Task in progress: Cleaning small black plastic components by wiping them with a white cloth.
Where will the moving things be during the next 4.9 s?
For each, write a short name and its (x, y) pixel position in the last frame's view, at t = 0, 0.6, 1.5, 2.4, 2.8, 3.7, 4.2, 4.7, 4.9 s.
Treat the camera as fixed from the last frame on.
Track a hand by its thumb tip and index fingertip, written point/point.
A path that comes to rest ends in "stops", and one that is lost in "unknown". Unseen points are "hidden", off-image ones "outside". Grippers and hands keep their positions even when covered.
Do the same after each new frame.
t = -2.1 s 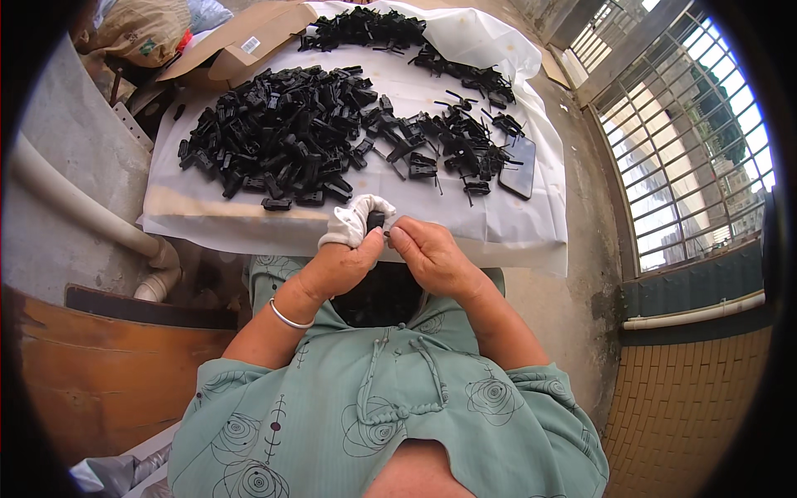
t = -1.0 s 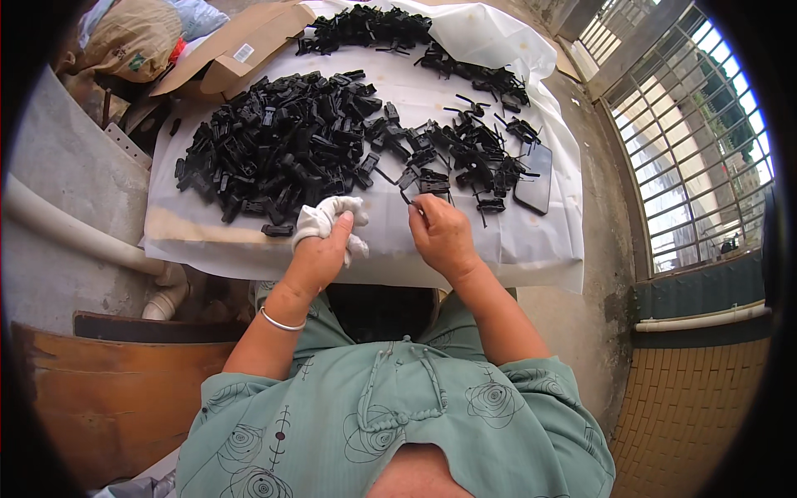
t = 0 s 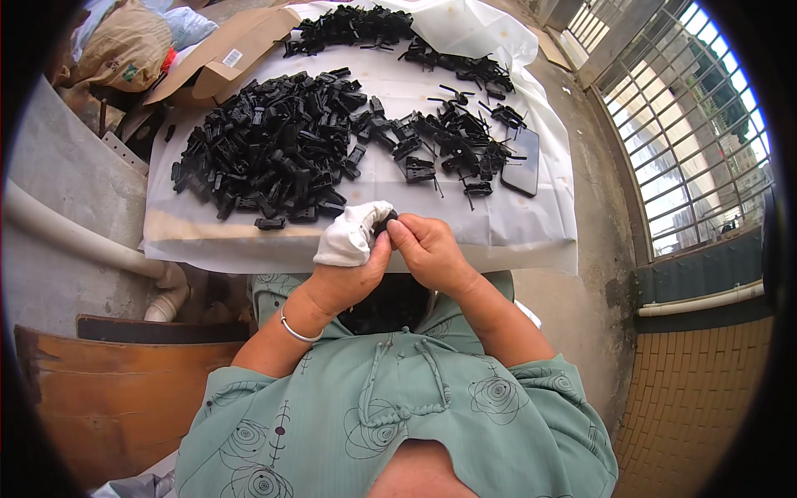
thin metal trimming tool: hidden (397, 235) hidden (401, 228) (422, 226) hidden hidden (397, 229) (407, 238)
black plastic clip: (385, 224) (365, 207) (381, 226) hidden hidden hidden hidden hidden hidden
black plastic clip: (420, 174) (420, 174) (420, 174) (394, 203) (405, 235) (386, 230) (389, 230) (380, 216) (375, 211)
left hand: (385, 234)/(385, 212) (372, 217)/(369, 196) (384, 236)/(392, 220) (393, 224)/(385, 194) (406, 244)/(410, 215) (392, 239)/(391, 215) (394, 238)/(394, 215) (387, 227)/(385, 203) (382, 220)/(383, 192)
right hand: (388, 227)/(395, 241) (396, 239)/(397, 236) (386, 230)/(389, 239) (402, 234)/(411, 246) (408, 222)/(419, 221) (392, 226)/(395, 243) (397, 227)/(399, 246) (400, 229)/(398, 237) (404, 242)/(402, 232)

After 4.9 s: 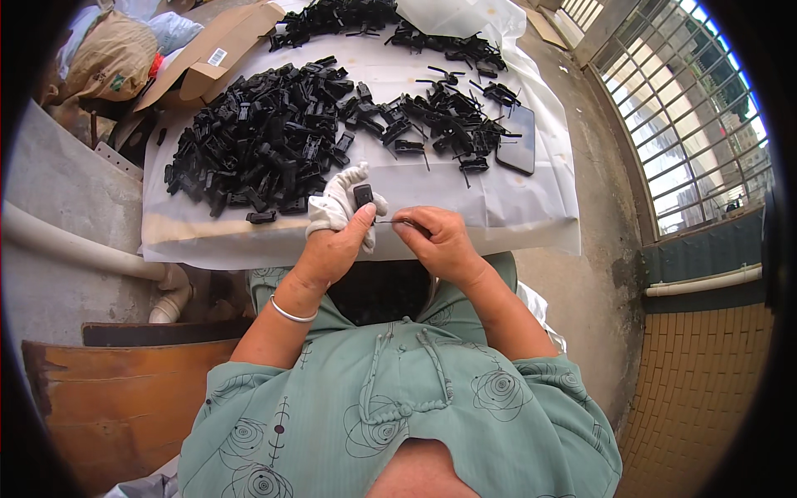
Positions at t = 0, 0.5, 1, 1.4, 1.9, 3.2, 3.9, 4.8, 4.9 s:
thin metal trimming tool: (398, 223) (395, 214) (407, 215) (415, 216) (426, 217) (397, 219) hidden (398, 218) (394, 222)
black plastic clip: (364, 198) (376, 214) (374, 212) hidden hidden hidden hidden hidden hidden
black plastic clip: (408, 147) (408, 147) (408, 147) (408, 147) (399, 238) (390, 212) (386, 221) (375, 216) (376, 217)
left hand: (372, 206)/(371, 178) (380, 225)/(389, 205) (376, 226)/(386, 207) (333, 163)/(327, 112) (391, 237)/(407, 213) (388, 228)/(390, 205) (383, 234)/(387, 216) stops
right hand: (395, 227)/(393, 218) (388, 222)/(395, 225) (380, 215)/(390, 232) (423, 172)/(434, 173) (426, 217)/(431, 224) (400, 225)/(406, 237) (388, 224)/(378, 245) (400, 224)/(406, 238) (399, 225)/(405, 239)

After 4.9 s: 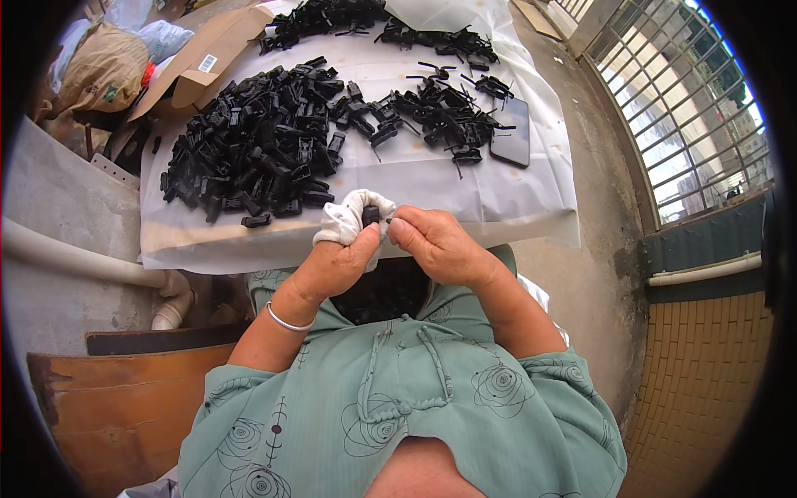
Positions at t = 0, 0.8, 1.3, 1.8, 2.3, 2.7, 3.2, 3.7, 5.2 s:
thin metal trimming tool: (389, 220) (385, 199) (384, 188) (414, 180) (403, 188) (395, 194) (384, 203) (405, 206) hidden
black plastic clip: (384, 134) (384, 134) (381, 157) (393, 183) (389, 185) (388, 183) (348, 172) (386, 208) hidden
left hand: (377, 230)/(387, 213) (333, 176)/(332, 129) (377, 178)/(371, 152) (392, 194)/(401, 174) (388, 195)/(392, 171) (389, 197)/(392, 173) (345, 172)/(350, 153) (387, 226)/(399, 208) (316, 158)/(303, 109)
right hand: (392, 223)/(400, 238) (380, 179)/(390, 184) (396, 201)/(396, 196) (401, 182)/(406, 200) (393, 188)/(396, 205) (393, 187)/(392, 208) (389, 208)/(389, 202) (392, 214)/(396, 212) (457, 178)/(464, 180)

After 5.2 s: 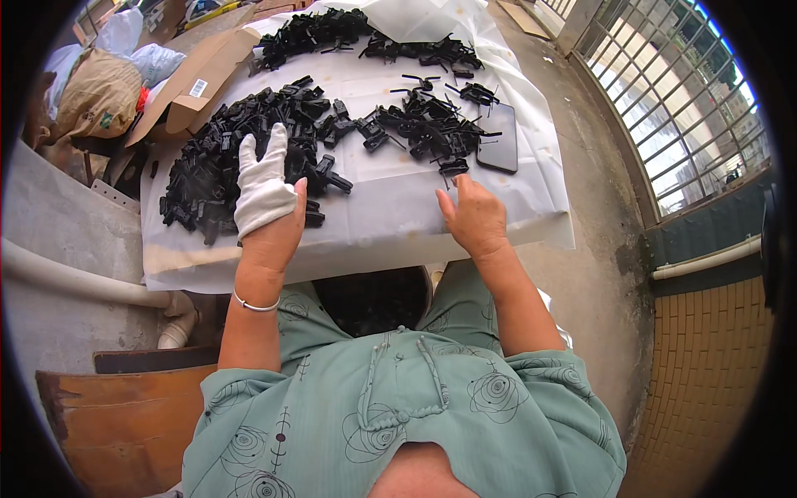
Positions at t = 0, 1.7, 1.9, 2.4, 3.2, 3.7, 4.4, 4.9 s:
black plastic clip: (453, 167) (357, 198) (378, 218) (376, 218) hidden hidden hidden hidden
black plastic clip: hidden hidden hidden hidden hidden (382, 182) (379, 212) (386, 219)
left hand: (303, 180)/(286, 134) (365, 208)/(367, 185) (378, 227)/(388, 201) (377, 231)/(385, 210) (287, 169)/(271, 126) (377, 207)/(373, 183) (379, 216)/(380, 202) (386, 233)/(390, 210)
right hand: (445, 189)/(452, 190) (397, 228)/(396, 219) (389, 225)/(396, 219) (381, 221)/(390, 235) (449, 154)/(449, 147) (413, 192)/(409, 174) (386, 239)/(382, 232) (388, 223)/(400, 219)

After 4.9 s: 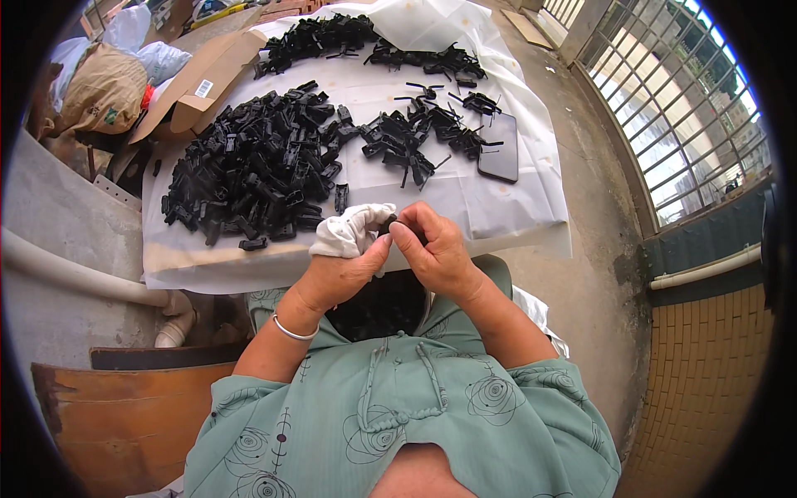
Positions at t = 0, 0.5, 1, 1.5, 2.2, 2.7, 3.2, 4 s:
thin metal trimming tool: (408, 228) hidden hidden hidden (394, 239) (389, 229) (384, 233) hidden
black plastic clip: (387, 225) (382, 222) (375, 229) (374, 228) (358, 213) (369, 231) (373, 228) hidden
left hand: (388, 240)/(392, 216) (381, 236)/(382, 211) (380, 239)/(380, 212) (377, 238)/(376, 211) (364, 224)/(370, 197) (376, 241)/(387, 224) (378, 235)/(388, 217) (331, 180)/(327, 154)
right hand: (390, 229)/(401, 226) (390, 229)/(396, 233) (383, 224)/(393, 239) (380, 226)/(389, 243) (395, 245)/(396, 239) (389, 236)/(395, 241) (388, 235)/(392, 250) (417, 184)/(428, 173)

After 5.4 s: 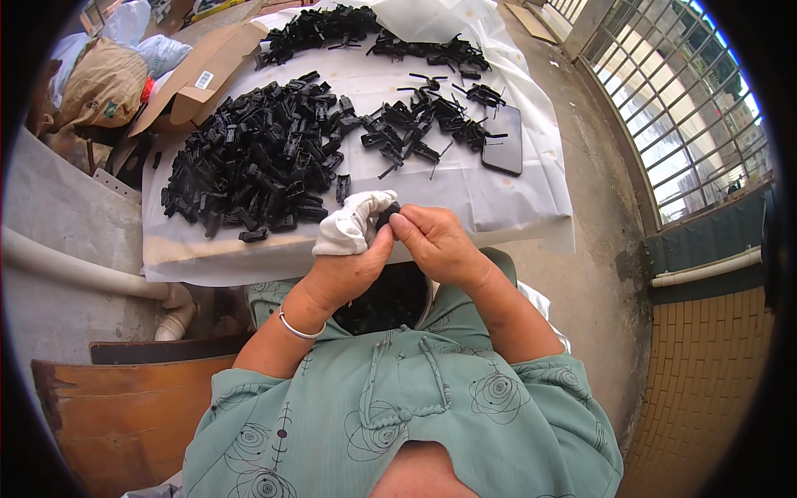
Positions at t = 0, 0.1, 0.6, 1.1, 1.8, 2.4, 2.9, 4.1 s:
black plastic clip: (387, 215) (386, 218) (365, 199) (379, 218) (379, 213) hidden hidden hidden
black plastic clip: hidden hidden hidden hidden hidden (384, 175) (395, 202) (389, 228)
left hand: (389, 228)/(387, 203) (389, 228)/(388, 202) (371, 208)/(373, 187) (384, 230)/(394, 215) (382, 225)/(388, 206) (370, 184)/(364, 160) (382, 206)/(374, 184) (395, 232)/(399, 209)
right hand: (394, 220)/(399, 234) (390, 218)/(392, 235) (397, 233)/(395, 222) (398, 222)/(405, 220) (384, 213)/(392, 225) (408, 197)/(401, 189) (415, 230)/(412, 226) (398, 227)/(400, 242)

